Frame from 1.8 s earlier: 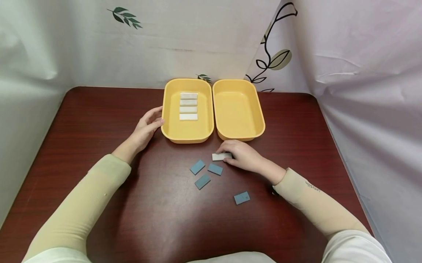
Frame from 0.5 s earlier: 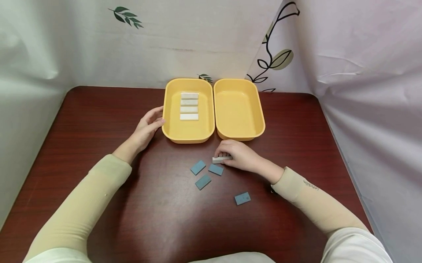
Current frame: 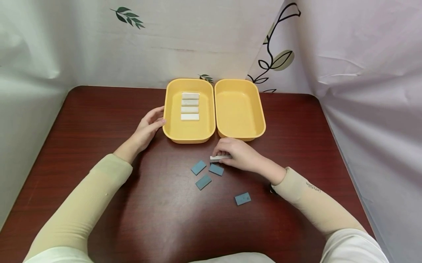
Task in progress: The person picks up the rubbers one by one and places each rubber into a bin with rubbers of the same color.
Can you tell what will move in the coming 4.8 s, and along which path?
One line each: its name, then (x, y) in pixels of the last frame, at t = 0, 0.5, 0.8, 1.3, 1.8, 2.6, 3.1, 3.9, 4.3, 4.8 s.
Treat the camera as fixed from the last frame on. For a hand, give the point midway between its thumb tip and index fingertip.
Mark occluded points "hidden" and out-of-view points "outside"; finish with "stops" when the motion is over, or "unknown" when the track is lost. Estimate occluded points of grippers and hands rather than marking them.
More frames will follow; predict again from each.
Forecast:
white rectangular rubber: (219, 158) (212, 150) (206, 144) (200, 135) (195, 130) (193, 127) (191, 125) stops
right hand: (213, 160) (205, 150) (200, 144) (194, 135) (190, 129) (186, 125) (184, 123) stops

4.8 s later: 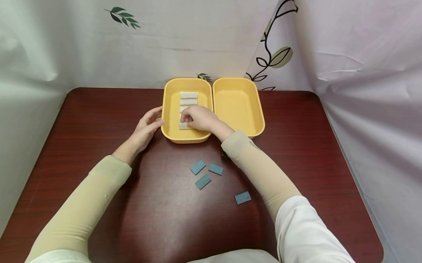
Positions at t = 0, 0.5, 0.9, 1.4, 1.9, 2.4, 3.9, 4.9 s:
right hand: (181, 122) (182, 122) (181, 123) (182, 124) (182, 124) (182, 124) (178, 115) (196, 130)

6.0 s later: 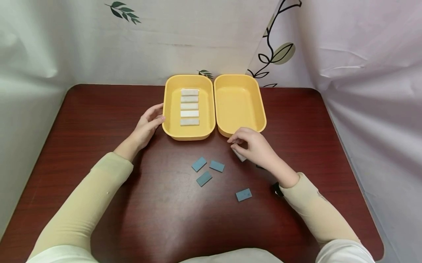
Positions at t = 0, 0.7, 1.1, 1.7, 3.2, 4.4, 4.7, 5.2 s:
white rectangular rubber: (239, 153) (239, 153) (239, 153) (239, 152) (236, 152) (229, 153) (224, 152) (217, 147)
right hand: (228, 145) (240, 150) (242, 151) (240, 151) (236, 156) (229, 153) (225, 152) (216, 146)

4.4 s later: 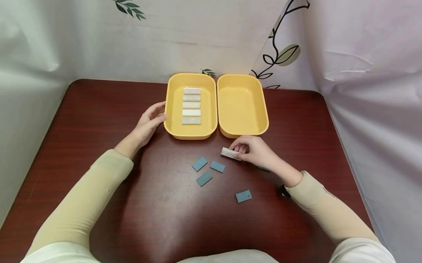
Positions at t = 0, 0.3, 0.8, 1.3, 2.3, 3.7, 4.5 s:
white rectangular rubber: (231, 153) (226, 152) (219, 148) (211, 140) (195, 128) (191, 129) (191, 129)
right hand: (230, 154) (226, 152) (218, 146) (211, 137) (193, 126) (188, 126) (188, 126)

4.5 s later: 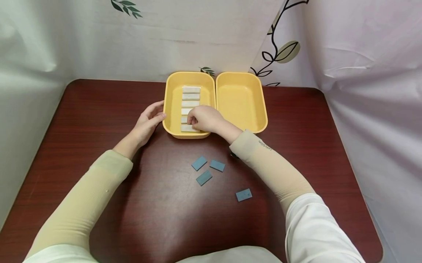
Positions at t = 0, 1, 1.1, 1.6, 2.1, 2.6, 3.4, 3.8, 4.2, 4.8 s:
right hand: (187, 125) (187, 125) (187, 125) (186, 126) (186, 126) (186, 126) (197, 106) (221, 92) (244, 87) (260, 92)

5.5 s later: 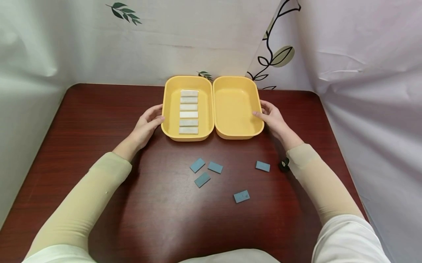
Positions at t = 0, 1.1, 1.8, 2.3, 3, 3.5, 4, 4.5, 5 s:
left hand: (159, 110) (158, 109) (152, 130) (164, 151) (184, 160) (192, 162) (196, 165) stops

